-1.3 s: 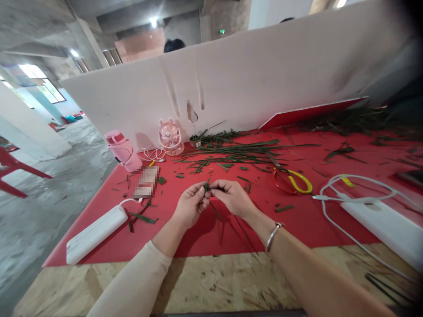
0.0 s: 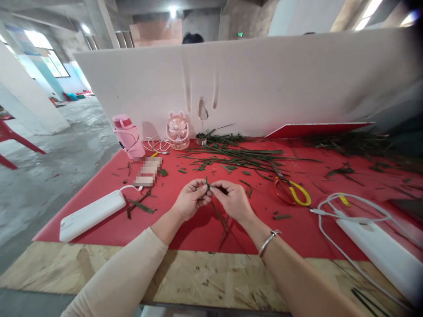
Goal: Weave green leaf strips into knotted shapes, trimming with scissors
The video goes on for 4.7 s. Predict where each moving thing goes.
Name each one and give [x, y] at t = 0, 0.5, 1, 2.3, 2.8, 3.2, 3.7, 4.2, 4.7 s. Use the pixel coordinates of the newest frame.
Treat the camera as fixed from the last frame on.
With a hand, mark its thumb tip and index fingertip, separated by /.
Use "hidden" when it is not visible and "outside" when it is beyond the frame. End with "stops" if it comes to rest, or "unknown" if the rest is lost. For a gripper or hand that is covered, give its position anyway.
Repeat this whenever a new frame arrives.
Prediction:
left hand: [209, 187]/[207, 184] [211, 189]/[209, 185] [210, 188]/[209, 185] [209, 186]/[206, 177] [206, 183]/[208, 185] [208, 185]/[209, 183] [217, 193]/[217, 189] [216, 193]/[216, 192] [209, 187]/[208, 184]
right hand: [212, 188]/[209, 189] [215, 191]/[211, 192] [214, 192]/[212, 193] [223, 182]/[224, 179] [210, 189]/[207, 191] [209, 191]/[210, 190] [215, 185]/[213, 187] [212, 187]/[214, 186] [218, 186]/[219, 179]

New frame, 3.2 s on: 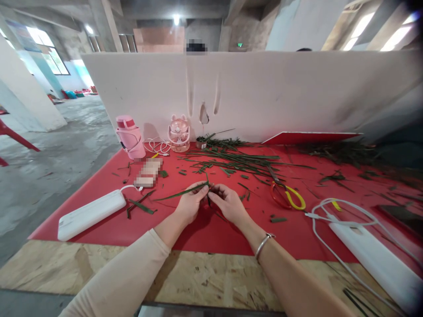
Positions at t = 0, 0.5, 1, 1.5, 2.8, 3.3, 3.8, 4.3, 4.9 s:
woven green leaf strip knot: [208, 188] [216, 193] [213, 193] [208, 187] [212, 188] [214, 192] [210, 192] stops
left hand: [209, 187]/[209, 185] [217, 195]/[217, 191] [216, 194]/[216, 194] [210, 189]/[209, 186] [212, 191]/[215, 187] [214, 192]/[216, 186] [212, 191]/[215, 187] [209, 187]/[209, 185] [209, 187]/[209, 187]
right hand: [210, 192]/[210, 192] [215, 187]/[214, 189] [213, 189]/[214, 188] [219, 188]/[219, 181] [215, 189]/[214, 184] [216, 188]/[216, 190] [217, 189]/[219, 185] [211, 192]/[213, 190] [214, 197]/[212, 199]

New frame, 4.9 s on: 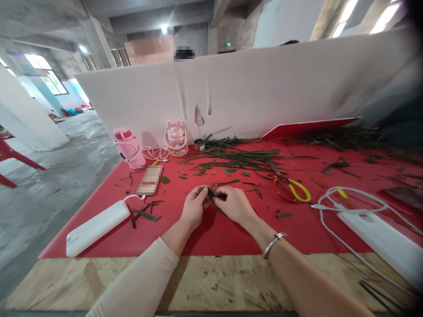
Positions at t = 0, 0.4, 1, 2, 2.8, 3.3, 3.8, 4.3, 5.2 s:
left hand: [209, 189]/[209, 189] [210, 190]/[213, 190] [209, 190]/[209, 190] [212, 193]/[209, 186] [213, 192]/[210, 187] [211, 191]/[211, 187] [216, 196]/[216, 199] [214, 194]/[214, 194] [209, 185]/[210, 185]
right hand: [216, 199]/[214, 201] [212, 195]/[210, 199] [219, 186]/[215, 190] [214, 194]/[216, 197] [218, 194]/[211, 190] [216, 193]/[213, 197] [214, 193]/[212, 193] [214, 191]/[212, 187] [212, 197]/[212, 202]

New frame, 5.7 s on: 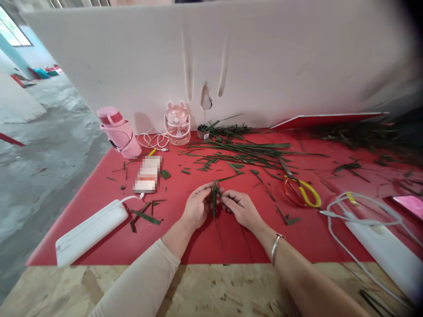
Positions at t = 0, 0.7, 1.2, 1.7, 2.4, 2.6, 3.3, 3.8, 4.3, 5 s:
woven green leaf strip knot: [215, 191] [215, 193] [217, 192] [217, 194] [224, 196] [223, 197] [219, 200] [223, 199] [222, 196] [222, 196]
left hand: [212, 188]/[214, 183] [218, 190]/[216, 185] [223, 191]/[219, 191] [220, 194]/[219, 189] [229, 202]/[221, 186] [224, 199]/[217, 189] [221, 198]/[217, 196] [225, 201]/[222, 198] [226, 198]/[220, 195] [226, 198]/[228, 193]
right hand: [222, 196]/[222, 203] [231, 189]/[229, 200] [230, 193]/[226, 191] [233, 193]/[226, 188] [233, 195]/[232, 195] [225, 202]/[224, 205] [236, 198]/[234, 187] [232, 189]/[230, 193] [228, 195]/[222, 194] [228, 195]/[224, 202]

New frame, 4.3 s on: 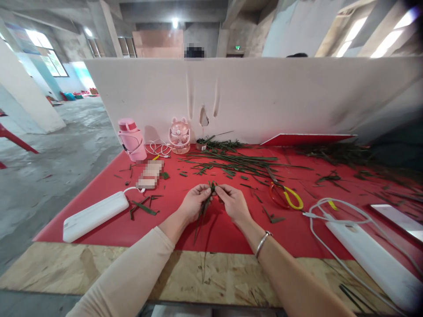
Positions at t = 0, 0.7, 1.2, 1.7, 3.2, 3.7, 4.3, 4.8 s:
left hand: [213, 189]/[210, 189] [215, 191]/[217, 189] [214, 190]/[213, 184] [215, 191]/[215, 187] [208, 184]/[206, 179] [214, 189]/[215, 183] [212, 188]/[211, 182] [209, 185]/[208, 183]

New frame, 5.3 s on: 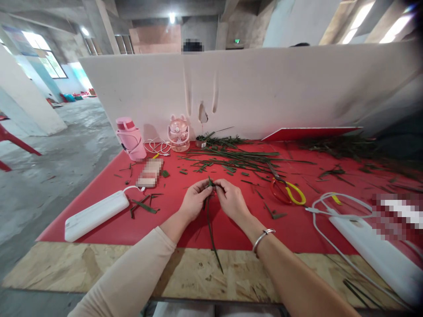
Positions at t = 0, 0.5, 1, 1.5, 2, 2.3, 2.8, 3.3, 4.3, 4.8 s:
right hand: [218, 187]/[211, 186] [214, 187]/[208, 187] [217, 188]/[211, 190] [216, 188]/[211, 190] [217, 186]/[212, 184] [216, 186]/[212, 184] [217, 185]/[214, 184] [215, 188]/[218, 188] [223, 180]/[219, 186] [223, 192]/[215, 180]

